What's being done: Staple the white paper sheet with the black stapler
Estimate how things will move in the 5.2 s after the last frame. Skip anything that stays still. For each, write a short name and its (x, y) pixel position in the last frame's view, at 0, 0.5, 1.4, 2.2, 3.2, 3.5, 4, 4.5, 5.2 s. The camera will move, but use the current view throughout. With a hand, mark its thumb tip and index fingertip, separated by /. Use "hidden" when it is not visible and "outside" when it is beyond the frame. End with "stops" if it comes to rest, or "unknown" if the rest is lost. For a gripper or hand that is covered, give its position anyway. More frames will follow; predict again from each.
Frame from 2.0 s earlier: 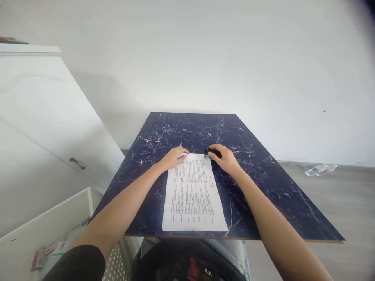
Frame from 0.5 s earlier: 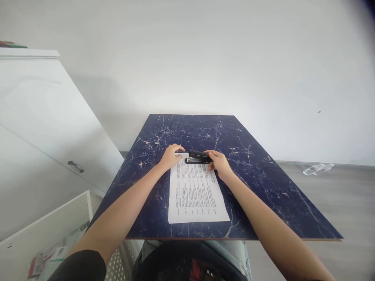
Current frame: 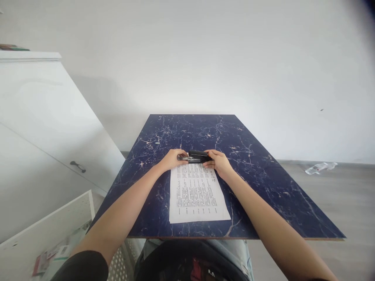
black stapler: (199, 157) (200, 149) (200, 156) (195, 155) (197, 159) stops
left hand: (188, 163)/(189, 157) (187, 151)/(188, 146) (168, 141)/(168, 138) (198, 159)/(197, 149) (164, 143)/(163, 142) (176, 144)/(174, 143) (180, 151)/(180, 148) (180, 158)/(181, 156) (180, 158)/(182, 156)
right hand: (208, 150)/(205, 153) (209, 154)/(207, 148) (204, 159)/(205, 155) (202, 163)/(195, 160) (236, 145)/(236, 142) (233, 148)/(230, 145) (232, 149)/(229, 147) stops

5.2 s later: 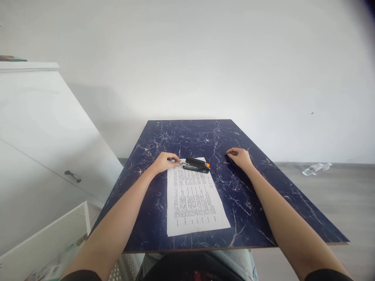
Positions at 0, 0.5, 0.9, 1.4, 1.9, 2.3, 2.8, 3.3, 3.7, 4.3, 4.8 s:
black stapler: (196, 165) (196, 165) (196, 165) (196, 165) (196, 165) (197, 165) (197, 164) (197, 164) (197, 164) (214, 156) (216, 156)
right hand: (229, 155)/(227, 154) (229, 155)/(227, 154) (229, 155)/(227, 154) (228, 155)/(227, 154) (221, 155)/(219, 154) (202, 171)/(198, 163) (202, 171)/(200, 163) (201, 171)/(199, 162) (200, 170)/(198, 161) (218, 160)/(218, 154) (218, 159)/(216, 153)

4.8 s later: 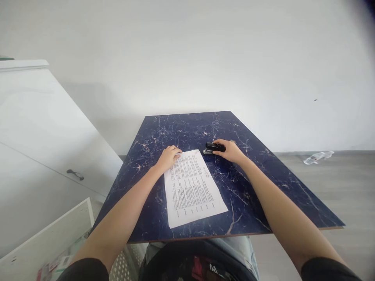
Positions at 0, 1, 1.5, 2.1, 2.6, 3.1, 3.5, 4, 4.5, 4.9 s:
black stapler: (214, 148) (213, 149) (212, 148) (211, 150) (211, 151) (209, 152) (210, 152) (210, 147) (183, 168) (183, 168)
left hand: (179, 155)/(183, 154) (179, 156)/(184, 153) (179, 156)/(184, 154) (180, 157)/(185, 155) (181, 157)/(185, 155) (181, 157)/(185, 155) (180, 157)/(185, 154) (180, 157)/(185, 155) (171, 150)/(177, 149) (166, 149)/(173, 147)
right hand: (216, 152)/(213, 145) (216, 151)/(211, 144) (213, 150)/(208, 143) (213, 152)/(206, 145) (213, 153)/(206, 146) (210, 154)/(203, 148) (211, 155)/(204, 148) (209, 150)/(206, 142) (183, 174)/(181, 162) (190, 175)/(183, 166)

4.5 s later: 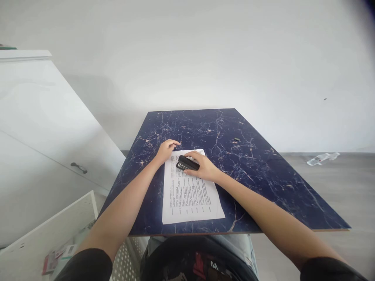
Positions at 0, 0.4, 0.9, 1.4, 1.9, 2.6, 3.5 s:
black stapler: (187, 164) (188, 164) (250, 168) (258, 169) stops
white printed paper sheet: (190, 188) (192, 188) (254, 190) (263, 191) stops
left hand: (174, 146)/(180, 145) (169, 145)/(176, 144) (172, 146)/(178, 146) (177, 150)/(181, 154) (180, 153)/(181, 157) (180, 153)/(182, 157) (230, 196)/(237, 193)
right hand: (186, 171)/(184, 159) (193, 172)/(186, 163) (248, 173)/(241, 162) (237, 150)/(236, 155) (186, 148)/(186, 151) (186, 150)/(187, 153) (257, 145)/(256, 145)

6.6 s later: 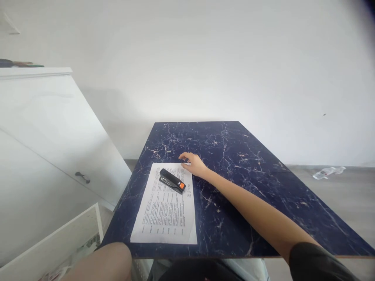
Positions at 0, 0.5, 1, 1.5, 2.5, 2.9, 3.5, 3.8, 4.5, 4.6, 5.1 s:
black stapler: (172, 181) (172, 181) (172, 181) (170, 178) (226, 162) (226, 162) (193, 185) (205, 181) (233, 159) stops
white printed paper sheet: (167, 203) (167, 203) (167, 203) (167, 205) (194, 200) (197, 202) (196, 205) (210, 199) stops
right hand: (183, 165)/(179, 160) (199, 172)/(195, 168) (191, 181)/(190, 175) (173, 191)/(175, 174) (230, 165)/(227, 161) (227, 165)/(227, 161) (196, 188)/(192, 183) (207, 184)/(205, 180) (233, 161)/(233, 159) (233, 161)/(233, 160) (232, 163)/(230, 160)

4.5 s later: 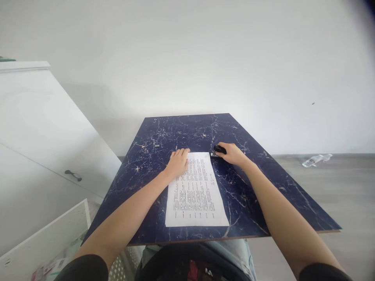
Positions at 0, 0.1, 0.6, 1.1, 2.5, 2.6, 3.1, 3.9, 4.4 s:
black stapler: (219, 151) (219, 150) (218, 152) (215, 154) (209, 153) (209, 153) (214, 154) (193, 160) (202, 161)
white printed paper sheet: (195, 190) (194, 190) (194, 191) (197, 197) (201, 197) (201, 197) (198, 196) (198, 199) (200, 199)
left hand: (186, 159)/(191, 153) (186, 159)/(192, 152) (186, 160)/(192, 155) (189, 162)/(194, 157) (190, 162)/(194, 158) (190, 162)/(194, 158) (189, 162)/(193, 158) (184, 164)/(190, 160) (194, 170)/(191, 163)
right hand: (218, 152)/(218, 151) (217, 153)/(218, 152) (216, 155)/(215, 152) (212, 156)/(209, 152) (210, 145)/(209, 152) (210, 145)/(209, 152) (216, 140)/(217, 150) (191, 146)/(195, 157) (212, 157)/(207, 157)

